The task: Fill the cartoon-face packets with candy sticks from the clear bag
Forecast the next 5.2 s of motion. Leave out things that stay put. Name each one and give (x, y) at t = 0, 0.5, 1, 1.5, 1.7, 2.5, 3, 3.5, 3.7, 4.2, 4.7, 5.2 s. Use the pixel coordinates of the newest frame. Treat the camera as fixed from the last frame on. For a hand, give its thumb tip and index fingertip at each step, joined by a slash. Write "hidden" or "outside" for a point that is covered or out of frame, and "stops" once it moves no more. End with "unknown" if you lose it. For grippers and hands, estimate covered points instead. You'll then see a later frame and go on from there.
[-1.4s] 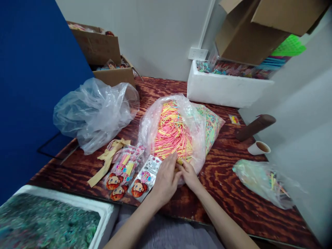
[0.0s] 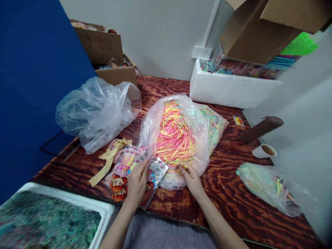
cartoon-face packet: (151, 180) (142, 183) (146, 183) (152, 181) (158, 181) (158, 178) (127, 173) (128, 167) (129, 167) (123, 169) stops
cartoon-face packet: hidden hidden hidden hidden hidden hidden (150, 183) (150, 183) (150, 183) (150, 183) (188, 193) (187, 201)
bunch of candy sticks: (183, 166) (182, 168) (181, 168) (184, 165) (185, 156) (162, 178) (131, 166) (132, 168) (133, 166) hidden hidden hidden
bunch of candy sticks: hidden hidden hidden hidden hidden hidden hidden hidden hidden hidden (190, 153) (184, 170)
left hand: (147, 166)/(150, 159) (137, 162)/(137, 167) (147, 166)/(146, 167) (154, 167)/(155, 167) (160, 169)/(163, 172) (160, 170)/(163, 168) (127, 160)/(128, 157) (126, 156)/(122, 149) (129, 157)/(127, 151) (143, 168)/(145, 162) (178, 191)/(181, 180) (185, 177)/(183, 157)
right hand: (180, 167)/(177, 168) (179, 168)/(176, 169) (179, 169)/(175, 171) (181, 166)/(178, 165) (186, 153)/(183, 153) (167, 170)/(163, 171) (187, 156)/(184, 156) (182, 165)/(180, 165) (181, 165)/(180, 166) (186, 160)/(184, 163) (186, 152)/(187, 153) (181, 177)/(178, 172)

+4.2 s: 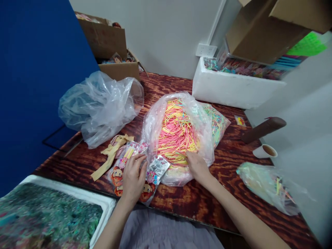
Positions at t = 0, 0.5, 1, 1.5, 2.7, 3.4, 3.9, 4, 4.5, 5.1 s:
cartoon-face packet: (153, 179) (190, 189) (189, 197) (199, 198) (179, 181) (174, 175) (164, 167) (162, 169) (169, 172) (173, 174)
bunch of candy sticks: hidden (193, 151) (186, 167) (208, 177) (191, 152) (183, 165) (183, 167) (179, 171) (177, 162) (182, 163)
left hand: (146, 164)/(148, 158) (180, 187)/(183, 176) (188, 173)/(186, 153) (193, 197)/(197, 199) (175, 179)/(175, 188) (171, 168)/(171, 173) (155, 156)/(151, 154) (154, 152)/(151, 154) (168, 164)/(170, 165) (167, 168)/(171, 172)
right hand: (188, 158)/(186, 160) (189, 150)/(189, 150) (184, 173)/(180, 169) (205, 179)/(202, 180) (188, 154)/(184, 154) (183, 168)/(180, 172) (180, 168)/(177, 167) (175, 172)/(172, 172) (175, 164)/(171, 166) (179, 164)/(176, 166)

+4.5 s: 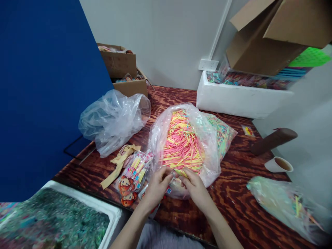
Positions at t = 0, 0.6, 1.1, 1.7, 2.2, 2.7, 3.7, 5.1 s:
cartoon-face packet: (174, 183) (177, 185) (162, 189) (162, 186) (161, 186) (162, 185) (168, 186) (136, 176)
bunch of candy sticks: (181, 173) (187, 174) (186, 176) (184, 178) (185, 179) (184, 179) (184, 162) (137, 171)
left hand: (173, 175)/(174, 177) (171, 179)/(175, 184) (163, 171)/(164, 174) (163, 171)/(164, 174) (162, 171)/(163, 173) (162, 170)/(164, 173) (171, 175)/(173, 177) (131, 169)/(132, 167)
right hand: (179, 176)/(176, 177) (184, 175)/(180, 177) (182, 178)/(179, 179) (180, 179)/(177, 180) (181, 181)/(177, 181) (180, 180)/(177, 180) (183, 157)/(179, 159) (193, 165)/(191, 166)

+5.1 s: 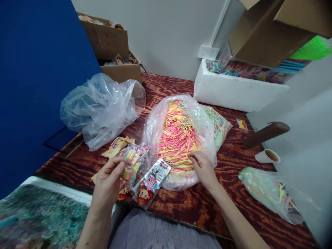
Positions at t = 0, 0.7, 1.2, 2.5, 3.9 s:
cartoon-face packet: (130, 171) (152, 183) (128, 169) (125, 169) (125, 169)
cartoon-face packet: (151, 183) (151, 183) (151, 183) (151, 183) (156, 176)
bunch of candy sticks: (131, 165) (154, 174) (131, 163) hidden hidden
bunch of candy sticks: hidden hidden hidden (186, 130) (181, 169)
left hand: (124, 164)/(125, 162) (154, 167)/(156, 169) (124, 156)/(126, 155) (148, 159)/(150, 156) (158, 172)/(155, 161)
right hand: (190, 157)/(187, 158) (161, 162)/(159, 165) (189, 155)/(185, 155) (182, 133)/(182, 134) (180, 170)/(177, 172)

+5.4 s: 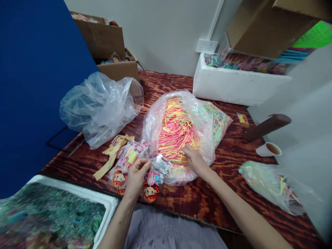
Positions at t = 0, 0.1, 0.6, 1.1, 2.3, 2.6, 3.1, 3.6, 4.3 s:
cartoon-face packet: (155, 177) (155, 177) (156, 177) (158, 177) (164, 179) (161, 178) (157, 178) (157, 177) (160, 178)
bunch of candy sticks: (186, 149) (183, 156) (192, 142) (195, 155) (282, 176) (303, 181) hidden hidden (177, 149)
left hand: (151, 162)/(149, 165) (148, 163)/(149, 166) (160, 165)/(162, 169) (160, 167)/(162, 170) (166, 170)/(165, 168) (163, 169)/(163, 167) (155, 167)/(157, 166) (156, 166)/(158, 168) (164, 168)/(165, 172)
right hand: (184, 153)/(181, 157) (183, 159)/(180, 161) (188, 140)/(185, 143) (191, 155)/(188, 156) unknown

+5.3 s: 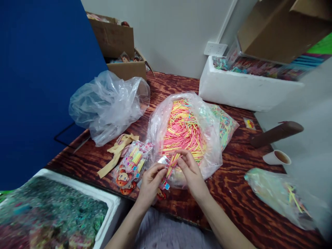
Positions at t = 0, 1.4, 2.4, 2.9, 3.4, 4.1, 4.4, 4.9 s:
cartoon-face packet: (163, 178) (136, 159) (130, 169) stops
bunch of candy sticks: (173, 163) (142, 162) stops
left hand: (166, 170)/(168, 170) (136, 151)/(135, 151) (168, 182)/(167, 169) (167, 177)/(167, 165) (165, 175)/(164, 164) stops
right hand: (177, 159)/(174, 156) (192, 179)/(189, 184) (186, 169)/(185, 170) (202, 160)/(198, 163) (306, 196)/(304, 195) (181, 170)/(179, 170) (183, 171)/(181, 169) (191, 155)/(192, 159)

